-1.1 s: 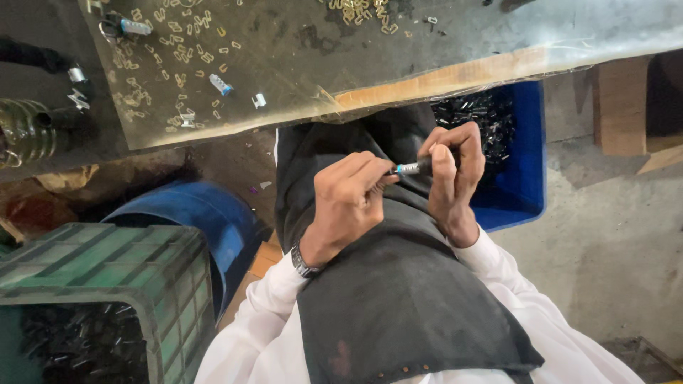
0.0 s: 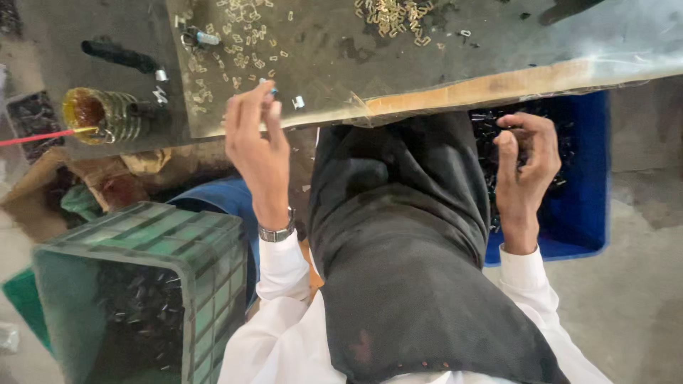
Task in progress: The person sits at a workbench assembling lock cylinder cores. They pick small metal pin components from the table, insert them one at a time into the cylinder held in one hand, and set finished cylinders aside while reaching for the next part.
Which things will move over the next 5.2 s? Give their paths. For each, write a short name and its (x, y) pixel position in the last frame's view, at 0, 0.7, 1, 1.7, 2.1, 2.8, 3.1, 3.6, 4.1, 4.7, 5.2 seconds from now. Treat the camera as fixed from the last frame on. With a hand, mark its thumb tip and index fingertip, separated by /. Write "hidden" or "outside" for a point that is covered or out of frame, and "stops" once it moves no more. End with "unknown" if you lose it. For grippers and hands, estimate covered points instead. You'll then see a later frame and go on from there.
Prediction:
silver lock cylinder core with key: (205, 38) (210, 41) (263, 63) (444, 152) (417, 135) (405, 143) (402, 147) (388, 150) (366, 144) (287, 139) (233, 137)
small brass wafer pin: hidden hidden hidden (374, 58) (380, 86) (391, 138) (387, 142) hidden hidden hidden hidden
left hand: (279, 102)/(275, 85) (204, 53)/(194, 27) (273, 83)/(263, 74) (391, 80)/(358, 36) (382, 115)/(369, 96) (384, 142)/(385, 133) (383, 147)/(380, 139) (378, 150)/(373, 142) (369, 145)/(374, 130) (278, 152)/(286, 139) (255, 135)/(262, 137)
right hand: (505, 129)/(509, 123) (425, 156)/(424, 148) (410, 157)/(406, 142) (440, 160)/(423, 151) (416, 152)/(413, 130) (406, 160)/(414, 151) (402, 163)/(411, 155) (393, 166)/(400, 157) (386, 154)/(390, 144) (328, 139)/(327, 125) (414, 106)/(415, 101)

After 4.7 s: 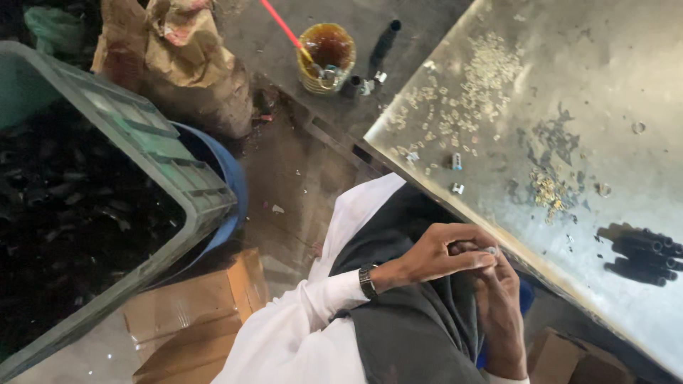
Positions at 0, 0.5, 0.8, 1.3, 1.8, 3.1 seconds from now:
silver lock cylinder core with key: (490, 252) (455, 217) (461, 246) (502, 289) (507, 296) (528, 310)
black tubular lock housing: hidden hidden hidden (655, 297) (647, 334) (550, 324)
left hand: (485, 258)/(492, 252) (456, 222)/(455, 226) (460, 250)/(463, 248) (505, 299)/(511, 289) (503, 300)/(510, 290) (517, 307)/(515, 301)
right hand: (490, 265)/(477, 246) (531, 280)/(524, 273) (564, 308)/(568, 307) (636, 299)/(659, 311) (637, 330)/(659, 339) (557, 324)/(544, 317)

